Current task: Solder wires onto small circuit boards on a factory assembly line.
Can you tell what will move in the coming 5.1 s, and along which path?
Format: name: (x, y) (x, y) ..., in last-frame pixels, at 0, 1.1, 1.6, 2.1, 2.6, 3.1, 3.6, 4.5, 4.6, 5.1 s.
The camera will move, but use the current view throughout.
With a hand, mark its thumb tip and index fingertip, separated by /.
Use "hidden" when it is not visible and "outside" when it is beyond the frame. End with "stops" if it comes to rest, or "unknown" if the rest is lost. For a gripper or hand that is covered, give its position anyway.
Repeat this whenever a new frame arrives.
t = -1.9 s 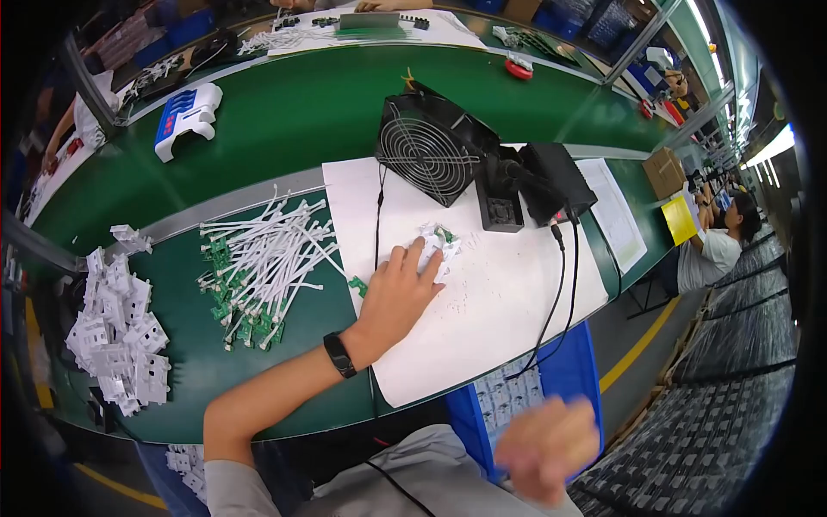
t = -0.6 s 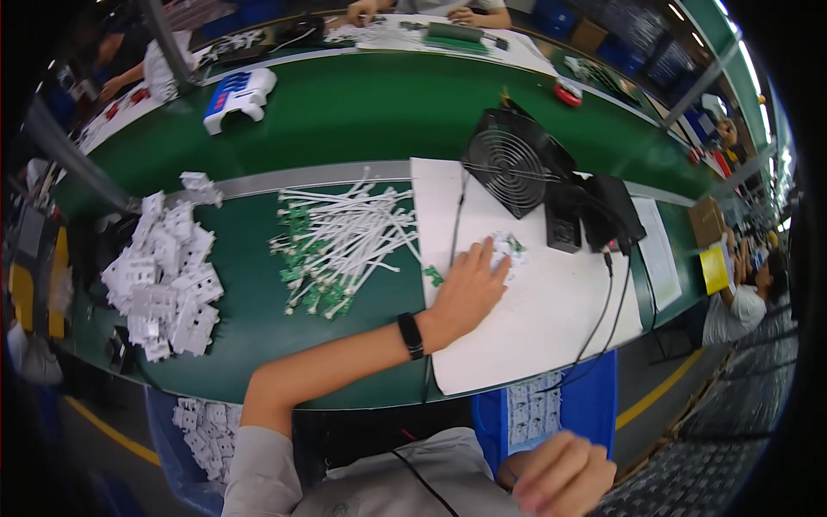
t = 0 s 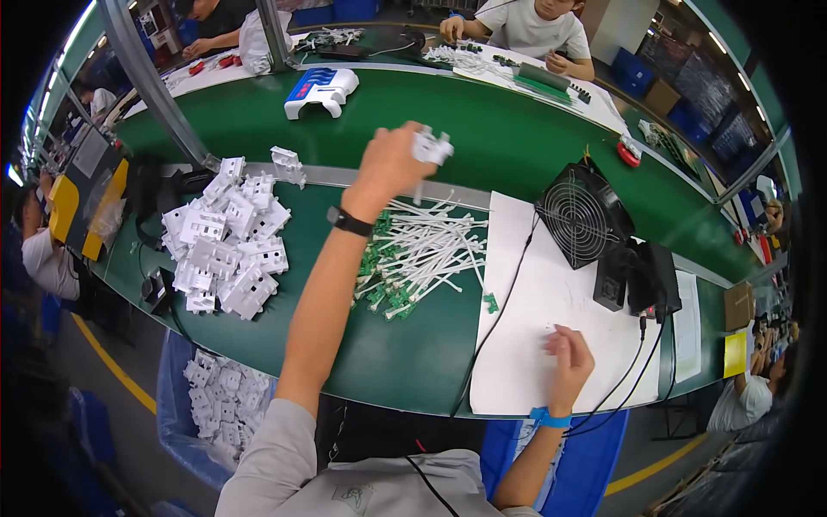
white plastic housing with wired circuit board: (430, 147) (238, 127) stops
white plastic housing: (287, 164) (294, 166) (398, 185) (494, 296) (489, 328) (490, 332) (490, 336) (484, 337) stops
green circuit board with white cable: (490, 302) (492, 296) (590, 293) (535, 307) (518, 318) (516, 322) (519, 325) (505, 331) stops
left hand: (429, 168)/(419, 130) (308, 175)/(284, 141) (378, 184)/(375, 134) (460, 327)/(477, 241) (458, 356)/(477, 278) (459, 357)/(477, 283) (461, 358)/(478, 288) (459, 361)/(475, 294) (459, 363)/(476, 301) (457, 370)/(479, 297)
right hand: (564, 338)/(561, 327) (497, 296)/(505, 292) (590, 293)/(586, 276) (533, 303)/(523, 305) (514, 315)/(493, 321) (514, 315)/(490, 321) (515, 316)/(492, 322) (511, 320)/(480, 321) (506, 320)/(479, 328) (498, 328)/(488, 321)

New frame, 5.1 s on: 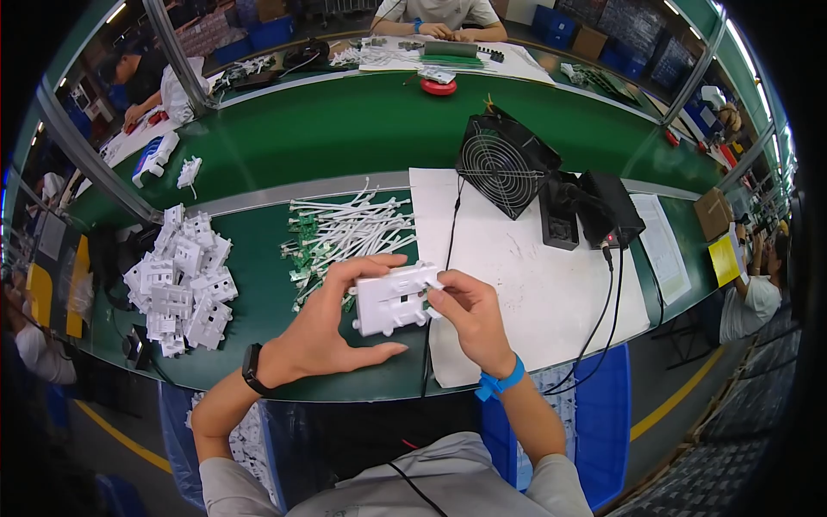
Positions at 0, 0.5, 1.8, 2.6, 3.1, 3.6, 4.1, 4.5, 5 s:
white plastic housing: (394, 300) (393, 303) (450, 305) (486, 272) (479, 275) stops
green circuit board with white cable: (430, 296) (422, 301) (472, 301) (499, 268) (490, 269) (486, 273) stops
black soldering iron: (597, 206) (597, 206) (590, 202) (589, 207) (602, 261) (563, 276) (555, 279) stops
left hand: (395, 345)/(384, 265) (405, 314)/(415, 286) (463, 302)/(463, 273) (490, 272)/(489, 247) (477, 293)/(478, 251) (464, 295)/(486, 267) stops
right hand: (428, 294)/(419, 290) (423, 301)/(428, 286) (570, 186)/(577, 192) (577, 189)/(580, 197) (586, 247)/(595, 250) (556, 267)/(561, 275) (545, 274)/(556, 280) (543, 278)/(553, 282) (543, 280)/(553, 282)

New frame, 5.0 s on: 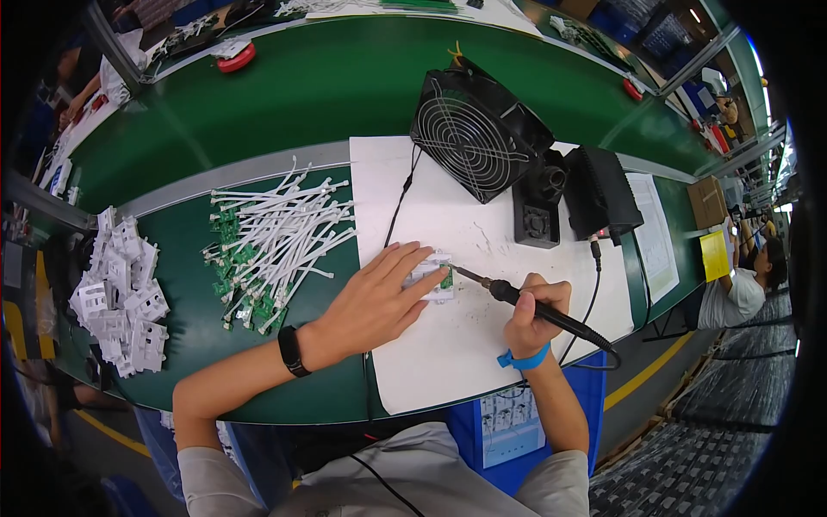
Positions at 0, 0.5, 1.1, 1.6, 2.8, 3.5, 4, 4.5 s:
white plastic housing: (433, 277) (425, 259) stops
green circuit board with white cable: (446, 278) (440, 262) (443, 261) (443, 261) (439, 249) stops
black soldering iron: (529, 302) (539, 302) (546, 302) (541, 303) (507, 300) (500, 291) (496, 295) (514, 299)
left hand: (419, 302)/(445, 270) (402, 281)/(438, 256) (404, 280)/(437, 257) (406, 281)/(437, 256) (431, 304)/(431, 263) unknown
right hand: (517, 291)/(530, 292) (521, 291)/(529, 291) (506, 289)/(519, 291) (506, 292)/(518, 292) (498, 285)/(522, 285) (494, 279)/(515, 280) (491, 284)/(513, 285) (524, 284)/(539, 289)

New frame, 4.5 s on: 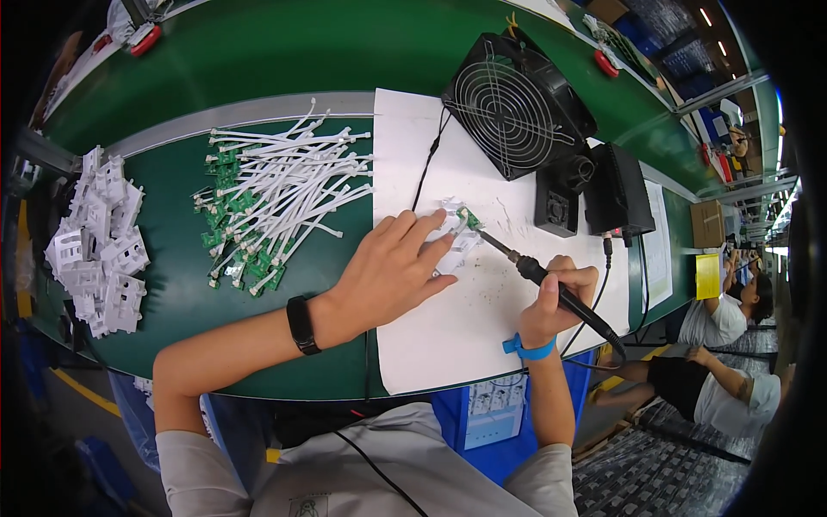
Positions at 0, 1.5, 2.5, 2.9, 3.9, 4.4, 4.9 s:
white plastic housing: (454, 233) (464, 248) (462, 294) (508, 272) (87, 106) stops
green circuit board with white cable: (469, 218) (476, 225) (488, 255) (520, 196) (128, 73) stops
green circuit board with white cable: hidden hidden hidden hidden hidden (276, 252) (547, 124)
black soldering iron: (549, 283) (610, 191) (614, 192) (621, 221) (614, 213) stops
left hand: (443, 277)/(447, 237) (445, 277)/(447, 239) (450, 279)/(459, 245) (443, 234)/(450, 190) (184, 169)/(164, 128) (147, 289)/(131, 238) (134, 313)/(105, 284)
right hand: (547, 270)/(559, 277) (591, 163)/(594, 175) (590, 168)/(593, 173) (594, 199)/(596, 194) (313, 277)/(299, 264) (282, 263)/(278, 254) (545, 131)/(523, 106)

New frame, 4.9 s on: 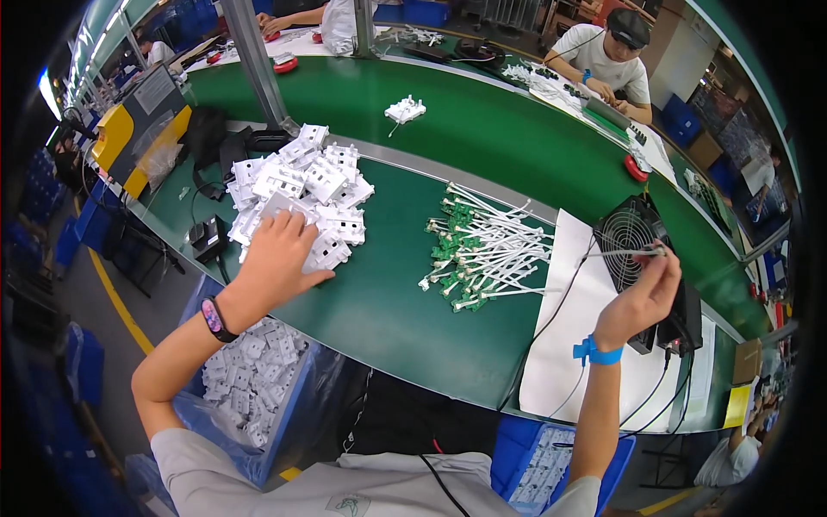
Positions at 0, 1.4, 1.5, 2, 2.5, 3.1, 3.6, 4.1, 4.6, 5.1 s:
white plastic housing: (287, 215) (474, 328) (483, 325) (577, 269) (564, 312) (578, 328) (590, 319) (583, 319) stops
green circuit board with white cable: (656, 252) (497, 330) (501, 326) (593, 281) (577, 308) (585, 331) (597, 317) (586, 322) stops
black soldering iron: (677, 323) (677, 323) (677, 323) (677, 323) (677, 323) (680, 329) (676, 361) (651, 340) (646, 340) (651, 347)
left hand: (319, 270)/(310, 230) (484, 348)/(486, 310) (500, 335)/(498, 310) (586, 277)/(587, 259) (573, 307)/(581, 282) (585, 328)/(590, 311) (583, 330)/(601, 292) (563, 334)/(586, 320) stops
right hand: (655, 255)/(649, 242) (500, 334)/(495, 326) (507, 328)/(504, 317) (571, 318)/(577, 299) (643, 329)/(645, 334) (670, 312)/(670, 316) (674, 349)/(669, 353) (642, 330)/(641, 339) (635, 333)/(637, 342) (646, 343)/(643, 349)

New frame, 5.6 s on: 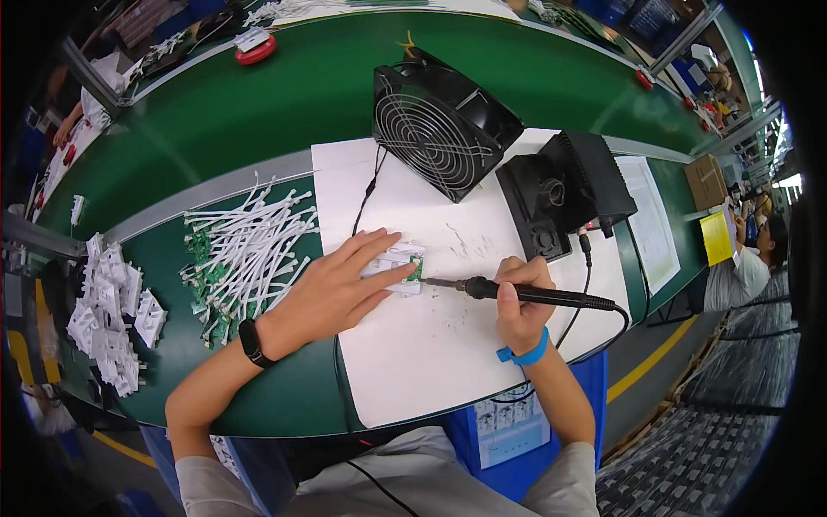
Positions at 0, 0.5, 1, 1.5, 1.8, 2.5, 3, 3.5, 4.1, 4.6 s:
white plastic housing: (399, 269) (400, 266) (423, 259) (427, 261) (428, 260) (429, 260) (430, 259) (431, 260) (432, 264) (260, 179)
green circuit board with white cable: (415, 268) (414, 266) (435, 241) (441, 243) (440, 242) (440, 242) (440, 241) (440, 243) (440, 244) (266, 157)
black soldering iron: (517, 292) (528, 285) (530, 289) (516, 296) (506, 290) (530, 298) (525, 300) (633, 274) (589, 215) (589, 228)
left hand: (384, 294)/(411, 267) (382, 292)/(410, 267) (428, 292)/(427, 254) (436, 298)/(431, 263) (437, 298)/(431, 263) (435, 297)/(431, 265) (436, 297)/(430, 263) (438, 300)/(429, 262) (436, 295)/(429, 264) (278, 200)/(258, 155)
right hand: (494, 283)/(504, 283) (511, 268)/(521, 273) (510, 262)/(524, 271) (502, 269)/(521, 280) (492, 264)/(511, 276) (531, 269)/(541, 283) (524, 269)/(536, 284) (646, 244)/(636, 266) (555, 186)/(562, 190) (465, 278)/(479, 287)

